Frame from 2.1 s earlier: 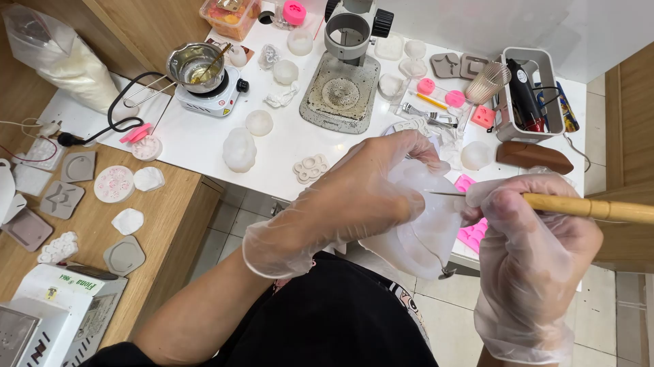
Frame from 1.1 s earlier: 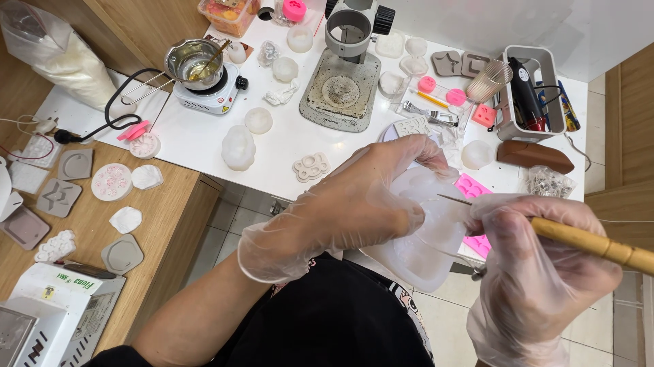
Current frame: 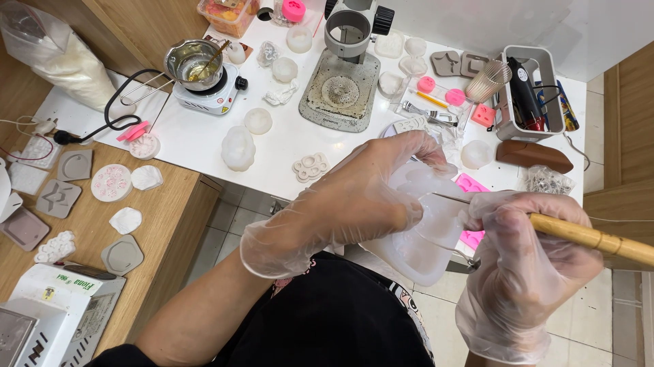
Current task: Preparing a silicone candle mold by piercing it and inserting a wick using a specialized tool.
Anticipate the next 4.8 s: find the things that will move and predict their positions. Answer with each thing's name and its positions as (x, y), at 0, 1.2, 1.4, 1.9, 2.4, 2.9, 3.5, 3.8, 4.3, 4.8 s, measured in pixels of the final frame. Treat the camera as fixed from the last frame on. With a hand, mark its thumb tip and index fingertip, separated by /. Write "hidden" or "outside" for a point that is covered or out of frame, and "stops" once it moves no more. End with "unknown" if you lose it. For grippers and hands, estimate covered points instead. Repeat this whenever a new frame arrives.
translucent square silicone candle mold: (419, 226) (417, 222) (419, 224) (418, 224) (418, 226) (418, 225) (418, 224) (421, 217) (441, 171) (444, 207)
wooden-handled piercing awl: (572, 232) (566, 225) (566, 228) (564, 227) (563, 230) (561, 227) (560, 227) (563, 221) outside (573, 157)
candle wick with metal tab: (441, 246) (445, 226) (447, 230) (447, 235) (445, 238) (445, 234) (445, 237) (447, 231) (467, 171) (472, 216)
left hand: (403, 213)/(441, 175) (407, 196)/(437, 168) (408, 195)/(436, 169) (408, 196)/(436, 171) (406, 198)/(436, 175) (405, 197)/(435, 173) (409, 197)/(438, 175) (409, 192)/(438, 166) (423, 146)/(453, 110) (428, 178)/(484, 160)
right hand: (511, 208)/(520, 209) (507, 203)/(515, 204) (501, 204)/(511, 205) (504, 205)/(512, 206) (503, 208)/(513, 208) (502, 209)/(510, 210) (498, 209)/(509, 210) (499, 199)/(511, 199) (650, 104)/outside (491, 165)/(511, 138)

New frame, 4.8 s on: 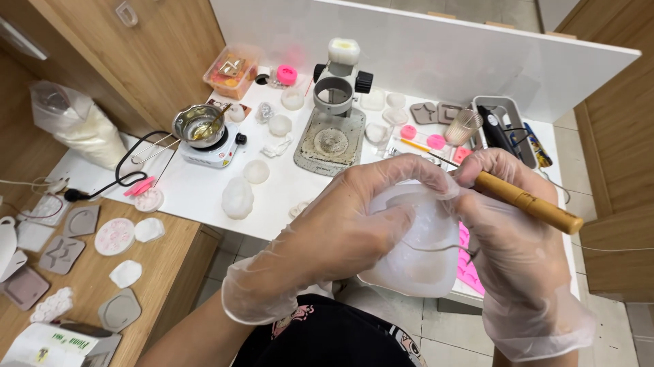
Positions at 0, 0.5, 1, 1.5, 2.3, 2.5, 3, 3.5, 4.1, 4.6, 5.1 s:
translucent square silicone candle mold: (417, 243) (386, 242) (385, 244) (390, 262) (411, 261) (410, 268) (402, 270) (401, 276) (402, 268) (361, 215) (378, 200)
wooden-handled piercing awl: (516, 197) (508, 209) (522, 275) (514, 317) (539, 297) (471, 254) (473, 222) (476, 234) (483, 234) (483, 190) (434, 212)
candle wick with metal tab: (437, 249) (409, 252) (403, 248) (397, 226) (420, 260) (414, 282) (373, 288) (354, 305) (367, 293) (355, 236) (369, 219)
left hand: (399, 218)/(442, 201) (368, 218)/(394, 198) (373, 226)/(397, 197) (374, 242)/(405, 213) (391, 249)/(429, 211) (396, 244)/(413, 194) (394, 268)/(421, 228) (384, 283)/(403, 231) (389, 266)/(399, 223) (358, 210)/(363, 177) (370, 195)/(373, 166)
right hand: (454, 205)/(467, 183) (455, 187)/(452, 157) (453, 248)/(458, 245) (453, 280)/(457, 279) (497, 227)/(494, 221) (412, 253)/(423, 218) (433, 231)/(422, 210) (433, 227)/(427, 213) (434, 208)/(421, 199) (457, 190)/(455, 207) (431, 217)/(446, 209)

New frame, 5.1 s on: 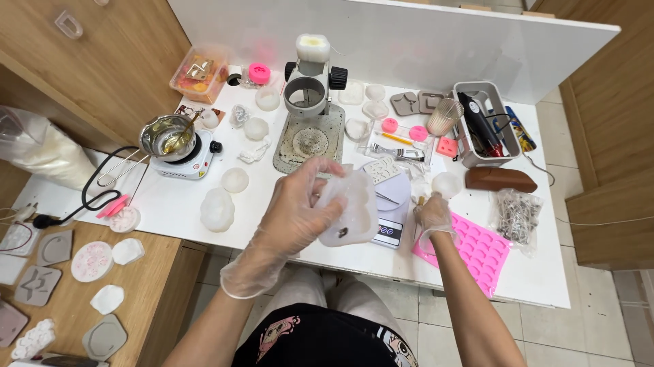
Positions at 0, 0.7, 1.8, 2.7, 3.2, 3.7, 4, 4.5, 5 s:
translucent square silicone candle mold: (349, 209) (358, 202) (335, 215) (347, 233) (349, 229) (355, 232) (352, 235) stops
candle wick with metal tab: (341, 230) hidden (336, 237) (356, 241) (362, 222) (362, 235) hidden hidden hidden
left hand: (340, 205)/(342, 172) (366, 196)/(376, 174) (330, 196)/(326, 177) (341, 188)/(348, 205) (341, 183)/(350, 197) (346, 191)/(350, 219) (346, 192)/(355, 212) (349, 199)/(357, 221) (352, 205)/(358, 217)
right hand: (418, 208)/(433, 199) (359, 196)/(358, 187) (354, 217)/(358, 215) (362, 225)/(362, 226) (357, 223)/(381, 193) (373, 215)/(377, 217) stops

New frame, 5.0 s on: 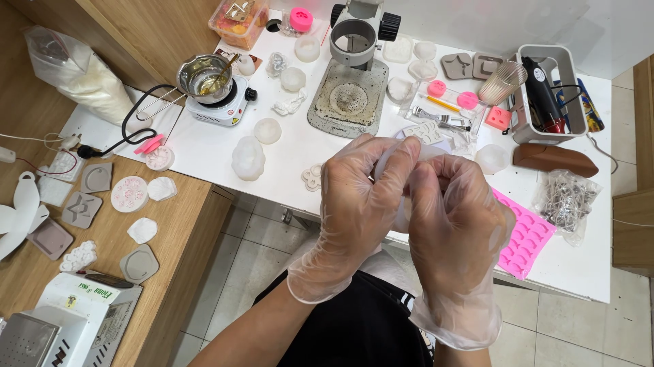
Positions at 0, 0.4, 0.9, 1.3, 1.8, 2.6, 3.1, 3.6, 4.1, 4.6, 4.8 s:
translucent square silicone candle mold: (404, 181) (397, 171) (423, 170) (428, 192) (436, 209) (412, 211) (407, 209) (376, 179) (402, 237) (385, 200) (380, 189)
candle wick with metal tab: hidden hidden hidden hidden hidden (425, 196) (419, 191) (469, 214) (445, 187) (376, 149) (370, 142)
left hand: (412, 150)/(413, 166) (418, 159)/(418, 151) (435, 183)/(418, 169) (443, 213)/(420, 190) (470, 237)/(437, 191) (408, 164)/(408, 196) (398, 159)/(405, 190) (374, 151)/(387, 144) (438, 198)/(431, 200) (373, 161)/(368, 171) (368, 156)/(366, 163)
right hand: (425, 169)/(426, 172) (431, 166)/(434, 169) (440, 176)/(450, 179) (456, 198)/(463, 201) (468, 204)/(485, 208) (446, 193)/(448, 184) (433, 188)/(430, 181) (472, 173)/(478, 147) (454, 157)/(450, 144) (574, 178)/(507, 123) (567, 181)/(503, 127)

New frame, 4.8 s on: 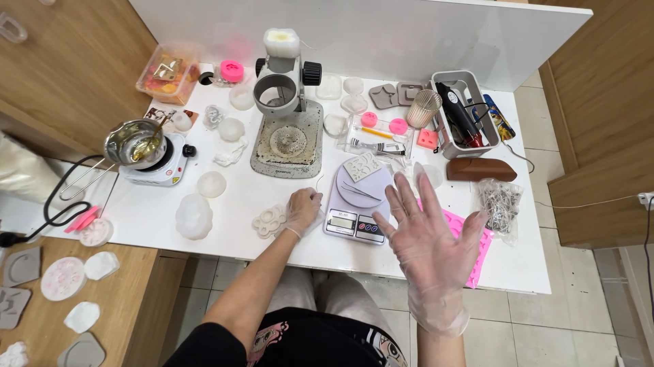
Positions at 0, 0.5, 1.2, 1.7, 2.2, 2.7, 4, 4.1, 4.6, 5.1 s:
translucent square silicone candle mold: (320, 242) (313, 218) (313, 218) (313, 218) (313, 218) (313, 218) (313, 218) (313, 218) (313, 218) (308, 210)
wooden-handled piercing awl: hidden (414, 213) (414, 213) (414, 213) (417, 202) (422, 204) (362, 204) (362, 208) (385, 220) (388, 218)
candle wick with metal tab: (317, 183) (303, 201) (303, 201) (303, 201) (303, 201) (303, 201) (359, 242) (361, 247) (358, 232) (376, 256)
left hand: (319, 196)/(318, 203) (391, 209)/(387, 214) (372, 212)/(359, 231) (365, 200)/(369, 205) (367, 255)/(366, 236) (338, 244)/(343, 233) (328, 201)/(334, 193) (332, 207)/(337, 202) (321, 201)/(315, 178) (308, 200)/(307, 202)
right hand: (483, 212)/(420, 171) (440, 212)/(397, 172) (353, 258)/(370, 176) (329, 276)/(356, 178) (409, 210)/(412, 211) (414, 216)/(423, 216) (333, 206)/(332, 219) (333, 210)/(337, 226) (359, 219)/(354, 214) (360, 224)/(361, 222)

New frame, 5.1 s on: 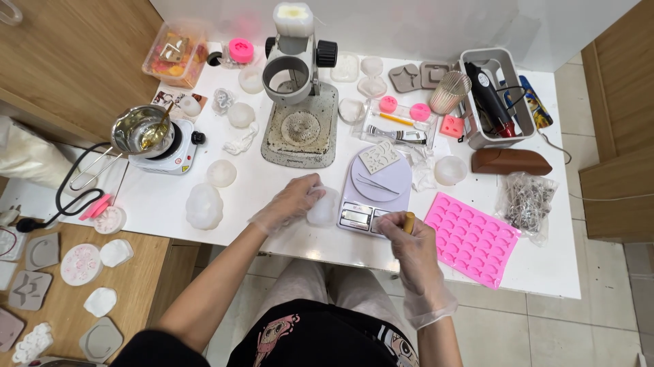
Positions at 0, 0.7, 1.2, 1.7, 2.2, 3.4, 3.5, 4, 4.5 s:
translucent square silicone candle mold: (322, 207) (341, 269) (361, 296) (351, 300) (343, 299) (355, 300) (354, 301) (356, 294) (352, 274)
wooden-handled piercing awl: (409, 222) (402, 257) (427, 294) (422, 361) (393, 340) (388, 323) (387, 323) (385, 321) hidden
candle wick with metal tab: (393, 260) (378, 320) (371, 302) (363, 279) (356, 269) (384, 297) (384, 298) (385, 296) (437, 331)
left hand: (322, 195)/(321, 198) (325, 210)/(329, 239) (349, 250)/(366, 250) (339, 238)/(347, 255) (329, 231)/(329, 277) (340, 270)/(334, 289) (340, 270)/(334, 289) (341, 263)/(341, 271) (333, 216)/(331, 251)
right hand: (377, 226)/(379, 223) (369, 247)/(363, 248) (381, 265)/(381, 257) (370, 288)/(381, 278) (355, 284)/(369, 282) (366, 275)/(373, 281) (364, 272)/(372, 278) (364, 271)/(375, 276) (528, 317)/(530, 330)

